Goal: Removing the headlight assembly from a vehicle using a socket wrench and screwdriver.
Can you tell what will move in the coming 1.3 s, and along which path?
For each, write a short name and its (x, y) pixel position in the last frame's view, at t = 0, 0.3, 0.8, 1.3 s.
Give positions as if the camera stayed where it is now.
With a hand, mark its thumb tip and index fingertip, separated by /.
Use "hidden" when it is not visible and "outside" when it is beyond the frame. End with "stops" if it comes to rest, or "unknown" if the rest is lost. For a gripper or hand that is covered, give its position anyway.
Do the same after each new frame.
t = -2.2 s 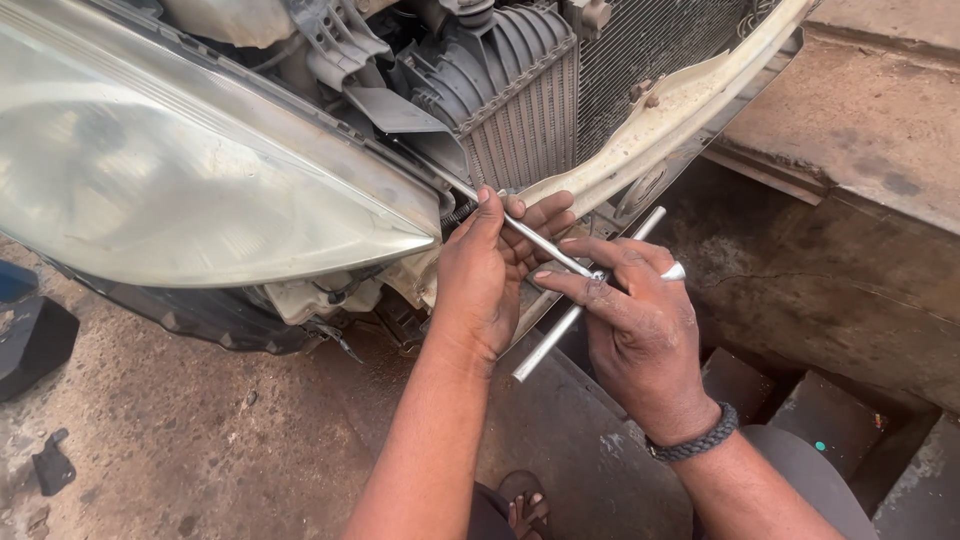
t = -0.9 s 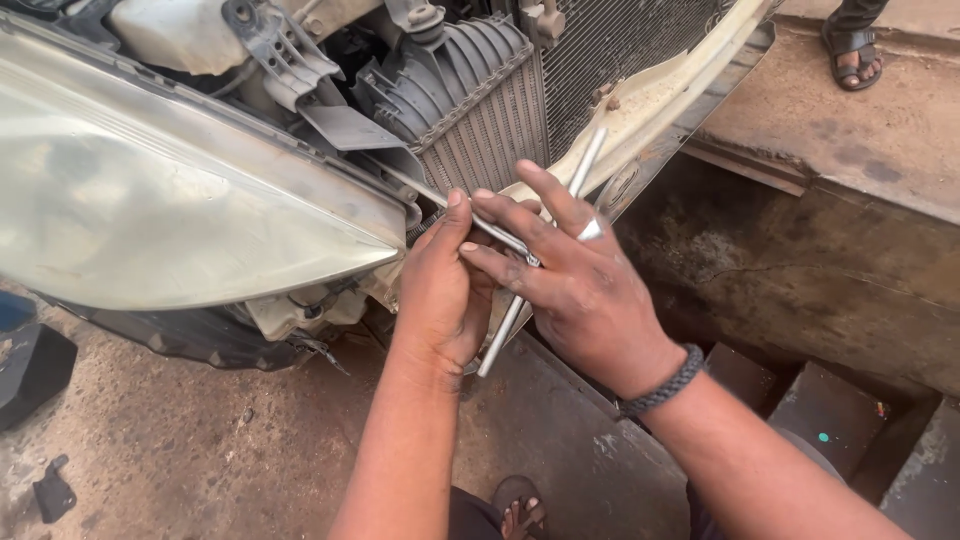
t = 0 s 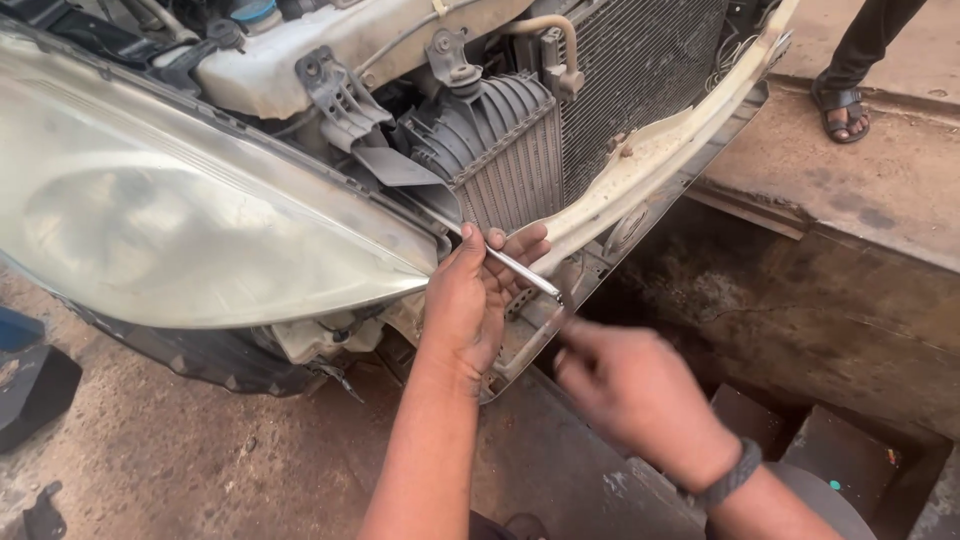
steel T-handle socket wrench: (513, 266) (525, 269) (530, 271) (554, 280)
left hand: (467, 222)/(500, 239) (469, 220)/(502, 239) (463, 221)/(502, 239) (485, 236)/(524, 254)
right hand: (553, 359)/(540, 304) (550, 361)/(533, 301) (562, 312)/(547, 268) (604, 310)/(575, 281)

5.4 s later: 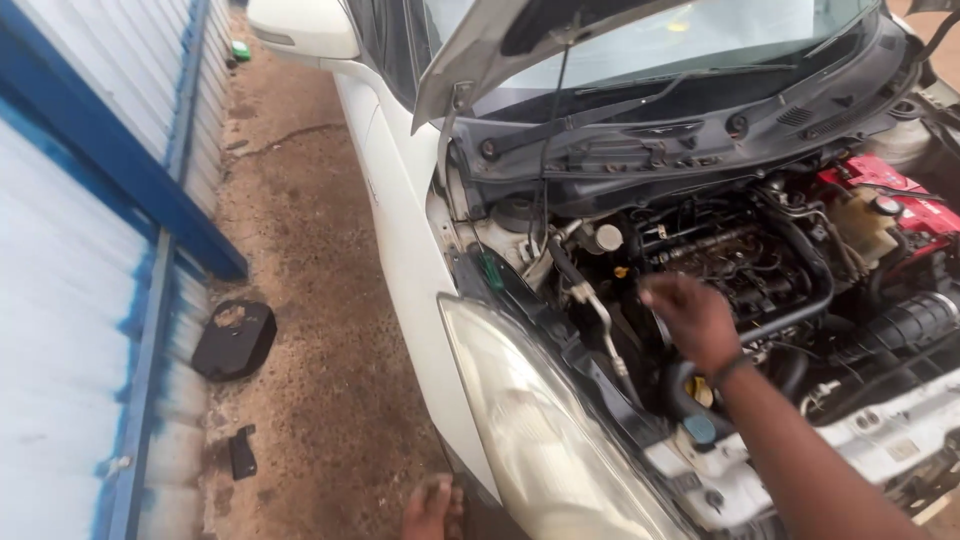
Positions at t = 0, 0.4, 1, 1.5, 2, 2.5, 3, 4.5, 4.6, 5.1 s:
headlight assembly: (547, 442) (547, 442) (547, 442) (532, 465) (531, 449) (535, 454) (554, 501) (579, 488) stops
left hand: (443, 489)/(446, 488) (447, 393)/(433, 381) (472, 295)/(463, 277) (463, 331)/(465, 319) (461, 320)/(463, 314) (479, 306)/(483, 305) (445, 353)/(476, 357) (466, 364)/(486, 367) (468, 368)/(486, 369) (472, 369)/(494, 367)
right hand: (644, 304)/(647, 290) (589, 228)/(598, 222) unknown

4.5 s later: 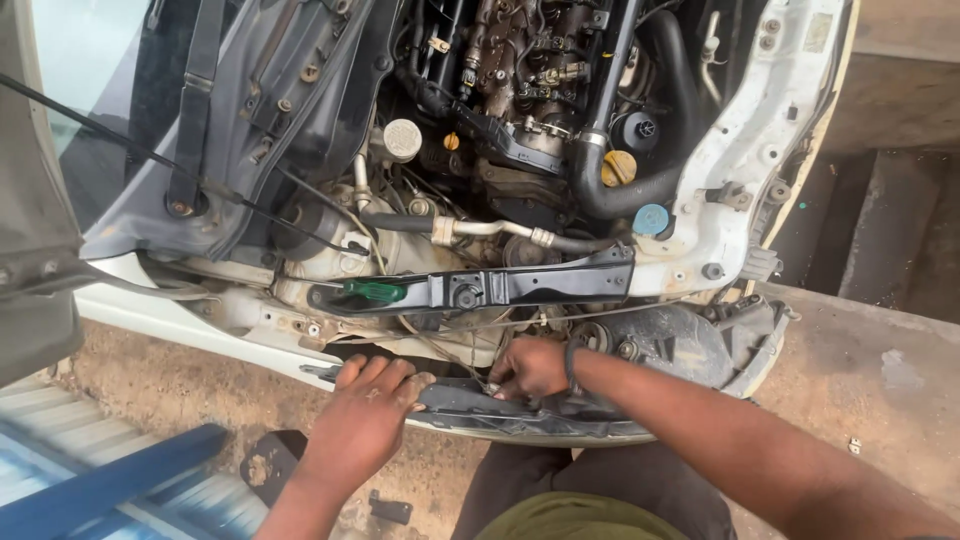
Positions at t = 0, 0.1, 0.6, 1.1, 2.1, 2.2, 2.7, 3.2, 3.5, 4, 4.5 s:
headlight assembly: (593, 393) (593, 393) (585, 392) (604, 381) (637, 385) (638, 380) (651, 385) (653, 385) (649, 384) (627, 377) (608, 384)
amber bulb in white socket: (502, 398) (502, 398) (502, 398) (502, 398) (501, 384) (499, 380) (493, 389) (511, 382) (508, 380) (507, 352) (497, 348)
left hand: (402, 405)/(421, 380) (407, 406)/(424, 382) (412, 405)/(427, 375) (469, 366)/(447, 367) (498, 372)/(474, 370) (496, 371)/(478, 373) (485, 377)/(471, 381) (511, 387)/(480, 382) (493, 377)/(471, 380) (478, 345)/(479, 342) (496, 353)/(495, 335)
right hand: (498, 395)/(493, 383) (503, 402)/(496, 392) (486, 391)/(488, 383) (520, 384)/(534, 382) (534, 369)/(545, 375) (535, 370)/(547, 375) (541, 367)/(552, 373) (545, 368)/(557, 374) (545, 367)/(554, 370) (560, 372)/(557, 360) (591, 341)/(588, 334)

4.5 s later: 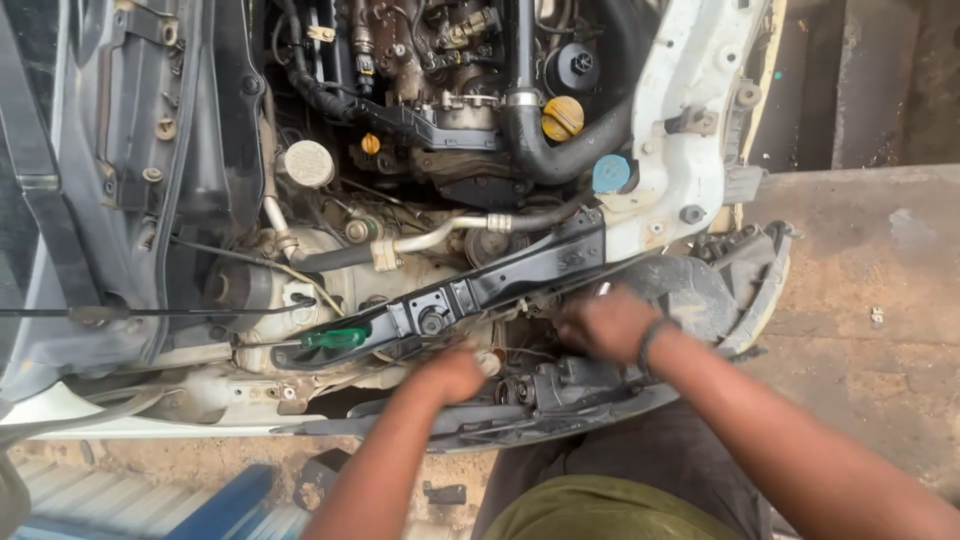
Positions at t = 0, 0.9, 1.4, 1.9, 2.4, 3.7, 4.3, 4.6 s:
headlight assembly: (607, 375) (595, 368) (608, 382) (585, 377) (583, 371) (603, 388) (596, 377) (592, 370)
amber bulb in white socket: (486, 363) hidden hidden (469, 339) stops
left hand: (487, 368)/(484, 346) (536, 346)/(532, 352) (553, 358)/(546, 351) (557, 362)/(541, 360) (556, 363)/(542, 364) (564, 378)/(552, 387) (560, 380)/(541, 376) (557, 358)/(540, 354)
right hand: (577, 334)/(574, 324) (593, 443)/(595, 400) (611, 438)/(601, 437) (597, 432)/(589, 419) (590, 438)/(590, 413) (614, 422)/(617, 429) unknown

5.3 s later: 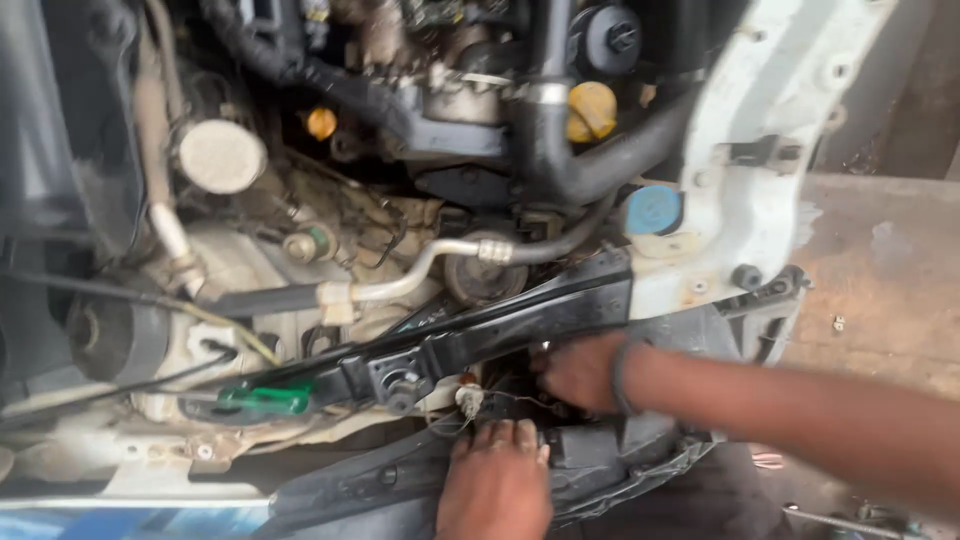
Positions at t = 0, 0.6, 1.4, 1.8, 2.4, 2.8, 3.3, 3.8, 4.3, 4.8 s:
headlight assembly: (585, 442) (545, 433) (428, 509) (421, 506) (456, 498) (528, 468) (642, 416) (632, 420) (605, 410) (599, 430)
left hand: (546, 451)/(525, 432) (499, 480)/(491, 446) (214, 483)/(113, 496) (213, 471)/(108, 501) (215, 479)/(120, 508) (242, 489)/(136, 530) (572, 383)/(581, 360) (605, 398)/(583, 391) (592, 387)/(571, 375) (579, 407)/(565, 382)
right hand: (570, 386)/(551, 382) (565, 380)/(569, 375) (569, 406)/(568, 392) (576, 385)/(575, 382) (575, 382)/(570, 379) (589, 397)/(567, 395) (669, 494)/(637, 470) (657, 487)/(632, 455) (659, 483)/(624, 458) (668, 482)/(625, 456)

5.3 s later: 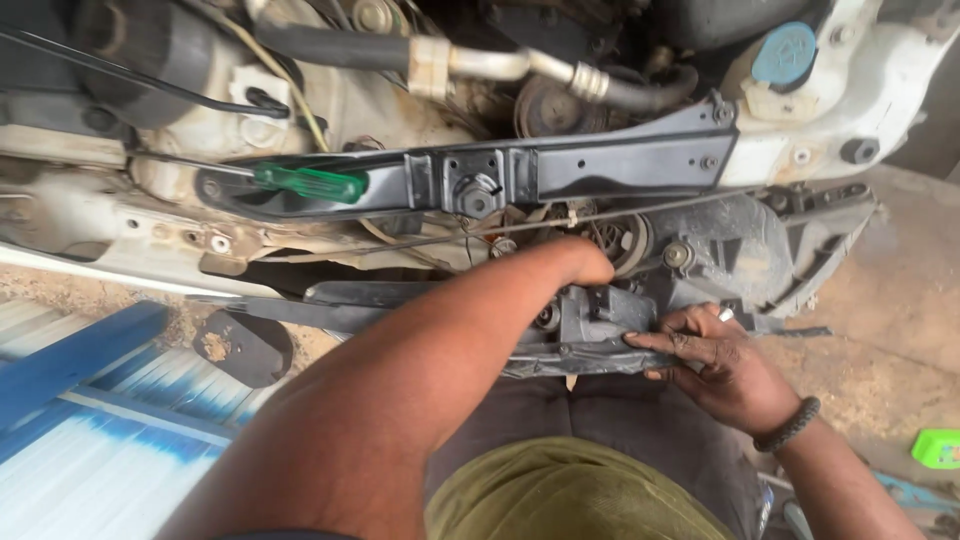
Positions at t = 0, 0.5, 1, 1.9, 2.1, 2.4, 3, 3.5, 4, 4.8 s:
headlight assembly: (593, 312) (543, 314) stops
green-handled screwdriver: (278, 177) (294, 180) (681, 244) (630, 324) (628, 323) (624, 325) (592, 329) (573, 325) (754, 340) (795, 387)
small wired connector: hidden hidden hidden (543, 337) (548, 337) (545, 339) (530, 335) (524, 311) (514, 316) (495, 323)
left hand: (561, 360)/(547, 337) (516, 339)/(506, 320) (551, 333)/(537, 313) (543, 338)/(532, 321) (541, 338)/(534, 331) (539, 339)/(527, 323) (525, 337)/(523, 333) (512, 317)/(501, 319) (487, 302)/(488, 293) (430, 320)/(441, 271)
right hand: (657, 379)/(633, 338) (349, 231)/(322, 188) (709, 286)/(681, 237) (684, 341)/(622, 302) (687, 329)/(623, 302) (692, 323)/(618, 303) (663, 328)/(596, 309) (657, 331)/(593, 316) (754, 391)/(739, 334) (782, 398)/(801, 385)

